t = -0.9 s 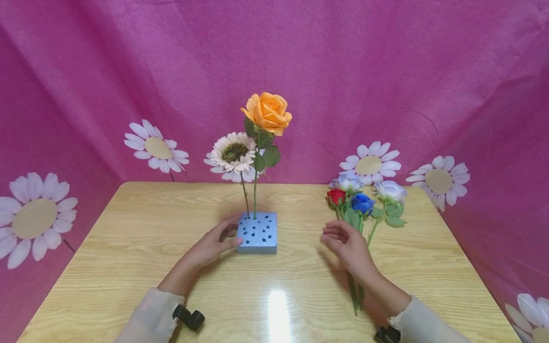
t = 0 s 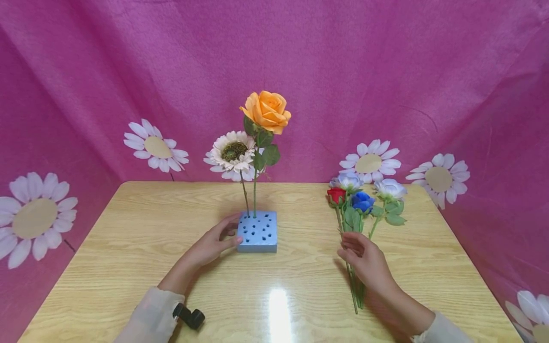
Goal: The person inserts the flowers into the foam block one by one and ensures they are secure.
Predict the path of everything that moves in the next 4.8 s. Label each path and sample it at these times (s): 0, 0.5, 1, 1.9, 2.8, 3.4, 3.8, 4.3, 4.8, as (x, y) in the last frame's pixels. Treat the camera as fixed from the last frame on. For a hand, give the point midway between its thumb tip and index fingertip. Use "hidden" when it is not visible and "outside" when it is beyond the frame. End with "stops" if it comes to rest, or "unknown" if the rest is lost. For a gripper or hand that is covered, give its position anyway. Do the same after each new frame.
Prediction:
red rose: (341, 229) (341, 229) (339, 230) (336, 232) (332, 230) (331, 228) (329, 228) (319, 230) (314, 228)
right hand: (341, 238) (344, 242) (342, 244) (337, 243) (339, 236) (333, 233) (330, 234) (322, 240) (316, 238)

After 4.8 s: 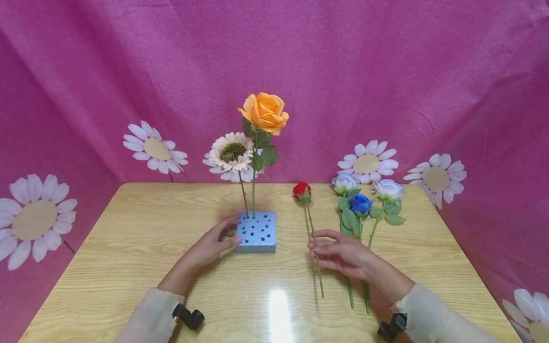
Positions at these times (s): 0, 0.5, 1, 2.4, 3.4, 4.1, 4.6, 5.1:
red rose: (311, 227) (305, 219) (300, 211) (293, 176) (289, 156) (282, 154) (279, 157) (278, 158)
right hand: (315, 238) (308, 233) (302, 228) (291, 206) (281, 187) (277, 186) (275, 191) (273, 197)

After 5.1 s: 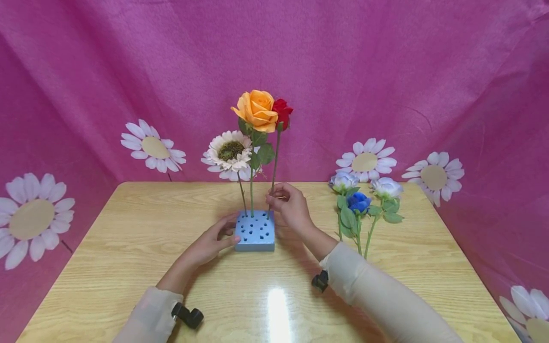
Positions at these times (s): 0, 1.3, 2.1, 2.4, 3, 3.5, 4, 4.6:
right hand: (272, 195) (277, 196) (294, 201) (302, 205) (316, 213) (328, 219) (336, 227) (341, 239)

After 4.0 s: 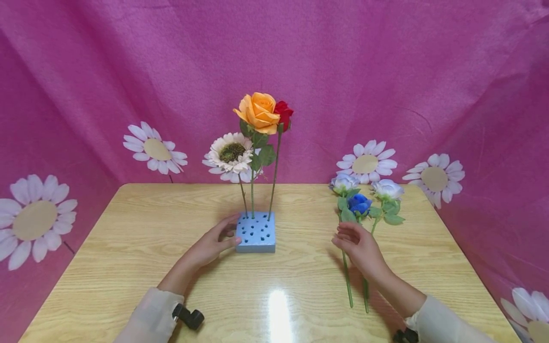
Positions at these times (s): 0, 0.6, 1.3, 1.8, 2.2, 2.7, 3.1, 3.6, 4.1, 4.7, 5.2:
pale lavender rose: (340, 215) (340, 215) (338, 220) (335, 220) (334, 219) (334, 216) (332, 214) (327, 216) (321, 216) (316, 209) (308, 198)
right hand: (337, 229) (342, 241) (340, 248) (341, 248) (340, 245) (341, 239) (333, 238) (328, 240) (323, 245) (317, 246) (310, 241)

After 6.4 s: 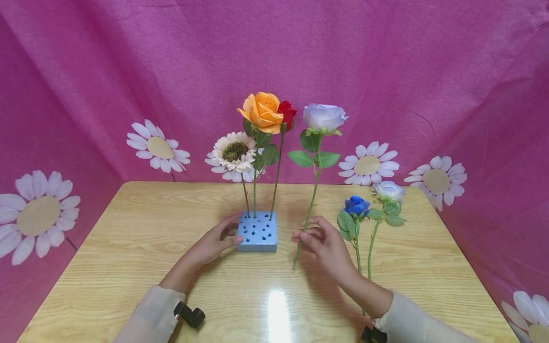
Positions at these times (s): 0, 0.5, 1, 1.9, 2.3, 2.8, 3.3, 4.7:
pale lavender rose: (317, 174) (307, 165) (280, 155) (250, 152) (247, 153) (246, 154) (244, 156) (247, 172)
right hand: (303, 228) (290, 222) (271, 217) (249, 209) (248, 207) (248, 205) (247, 205) (248, 215)

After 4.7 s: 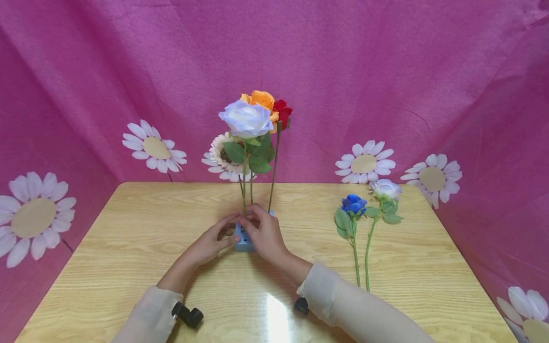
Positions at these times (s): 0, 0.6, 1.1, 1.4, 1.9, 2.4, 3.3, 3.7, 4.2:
right hand: (245, 214) (247, 214) (259, 215) (267, 218) (285, 221) (307, 223) (333, 229) (344, 233) (354, 240)

